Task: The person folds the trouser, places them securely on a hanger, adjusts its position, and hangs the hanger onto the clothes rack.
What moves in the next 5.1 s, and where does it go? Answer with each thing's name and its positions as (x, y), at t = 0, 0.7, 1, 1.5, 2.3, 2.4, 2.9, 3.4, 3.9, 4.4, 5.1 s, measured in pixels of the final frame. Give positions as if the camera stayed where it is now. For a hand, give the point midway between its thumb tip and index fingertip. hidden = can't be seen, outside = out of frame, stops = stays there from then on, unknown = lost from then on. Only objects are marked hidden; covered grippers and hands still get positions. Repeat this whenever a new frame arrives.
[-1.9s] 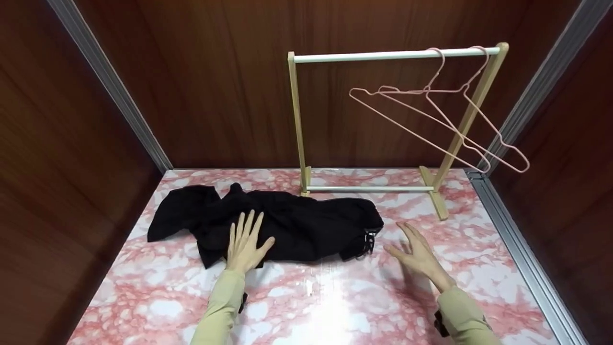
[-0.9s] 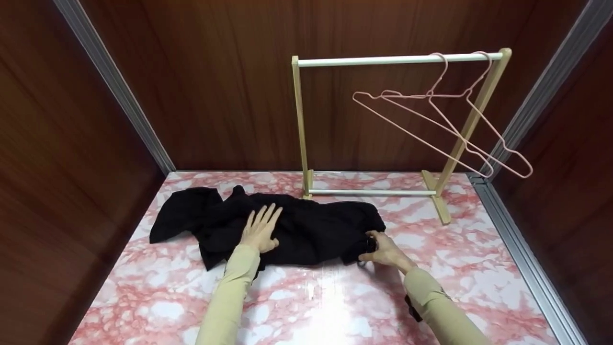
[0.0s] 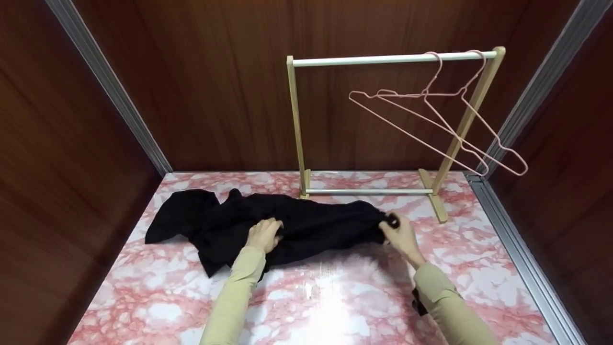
black trousers: (289, 230) (308, 232) (307, 235) (307, 235) (307, 243) (307, 243) (314, 232) (323, 238) (321, 238) (321, 241) (321, 247)
left hand: (286, 229) (308, 235) (280, 208) (270, 207) (255, 227) (255, 228) (227, 215) (242, 227) (259, 225) (266, 234) (250, 234)
right hand: (388, 217) (424, 232) (421, 236) (414, 221) (403, 235) (407, 227) (453, 196) (470, 215) (414, 224) (427, 234) (448, 244)

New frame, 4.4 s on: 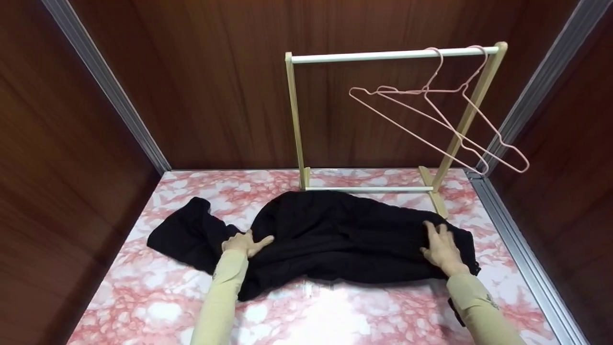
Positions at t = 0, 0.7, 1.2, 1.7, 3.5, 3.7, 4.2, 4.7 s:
left hand: (265, 232) (249, 233) (199, 187) (170, 185) (239, 232) (233, 236) (218, 237) (203, 220)
right hand: (428, 232) (448, 242) (466, 231) (470, 234) (484, 231) (498, 234) (491, 238) (501, 220)

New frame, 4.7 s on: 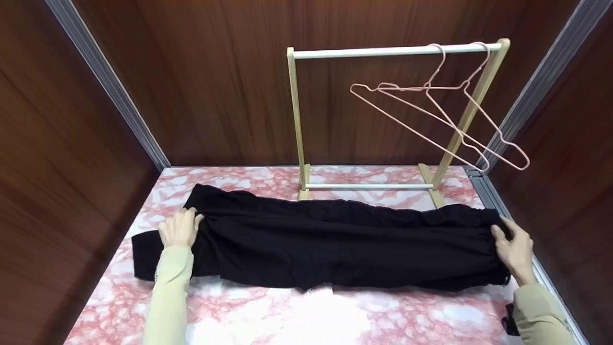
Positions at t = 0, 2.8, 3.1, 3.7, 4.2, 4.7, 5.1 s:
black trousers: (326, 245) (323, 260) stops
left hand: (203, 216) (288, 228) (288, 229) unknown
right hand: (500, 217) (471, 231) (470, 219) (464, 239) (464, 229) (478, 202) (484, 189)

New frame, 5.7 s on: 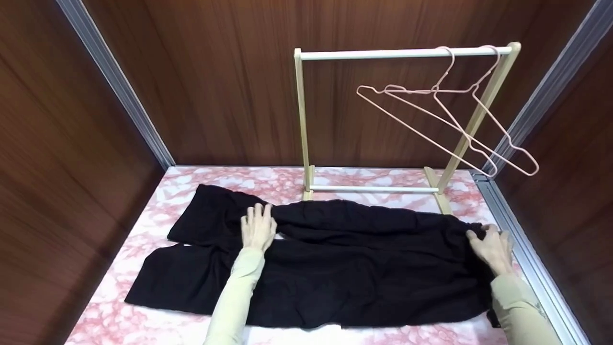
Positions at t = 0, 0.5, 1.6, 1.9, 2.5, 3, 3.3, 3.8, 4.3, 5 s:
left hand: (276, 208) (264, 217) (272, 229) (274, 230) (264, 233) (274, 219) (272, 220) (249, 221) (230, 224) (234, 218)
right hand: (481, 226) (478, 227) (488, 235) (488, 238) (503, 230) (466, 226) (451, 233) (449, 240) unknown

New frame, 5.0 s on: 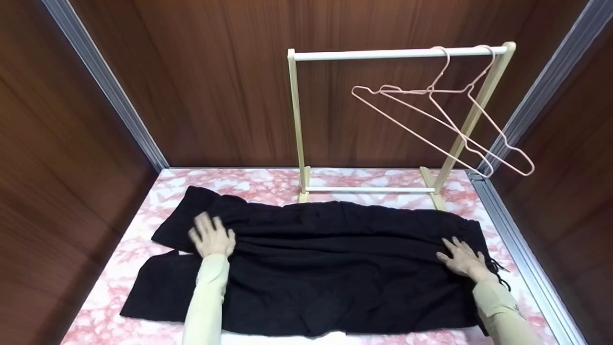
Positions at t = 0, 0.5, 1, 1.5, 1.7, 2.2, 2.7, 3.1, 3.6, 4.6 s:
left hand: (229, 220) (264, 234) (267, 238) (265, 231) (266, 229) (264, 229) (246, 239) (215, 233) (213, 237) (209, 233)
right hand: (444, 242) (432, 243) (418, 251) (417, 246) (417, 243) (417, 241) (451, 245) (488, 257) stops

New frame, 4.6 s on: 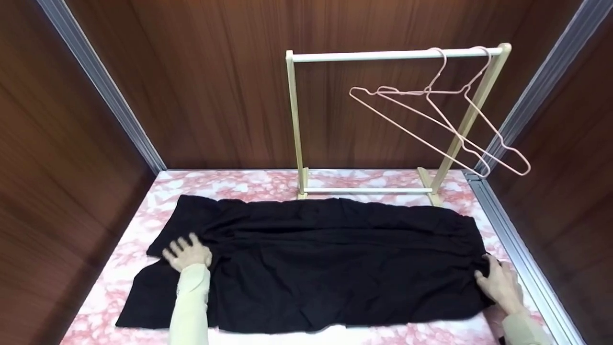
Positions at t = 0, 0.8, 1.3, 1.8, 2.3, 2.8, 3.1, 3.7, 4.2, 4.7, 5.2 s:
left hand: (207, 235) (288, 216) (292, 207) (261, 255) (240, 278) (234, 274) (218, 258) (190, 261) (185, 269) (150, 222) (221, 259)
right hand: (487, 259) (487, 258) (491, 258) (497, 278) (496, 287) (508, 273) (510, 273) (510, 278) (510, 279) (514, 280) (508, 282)

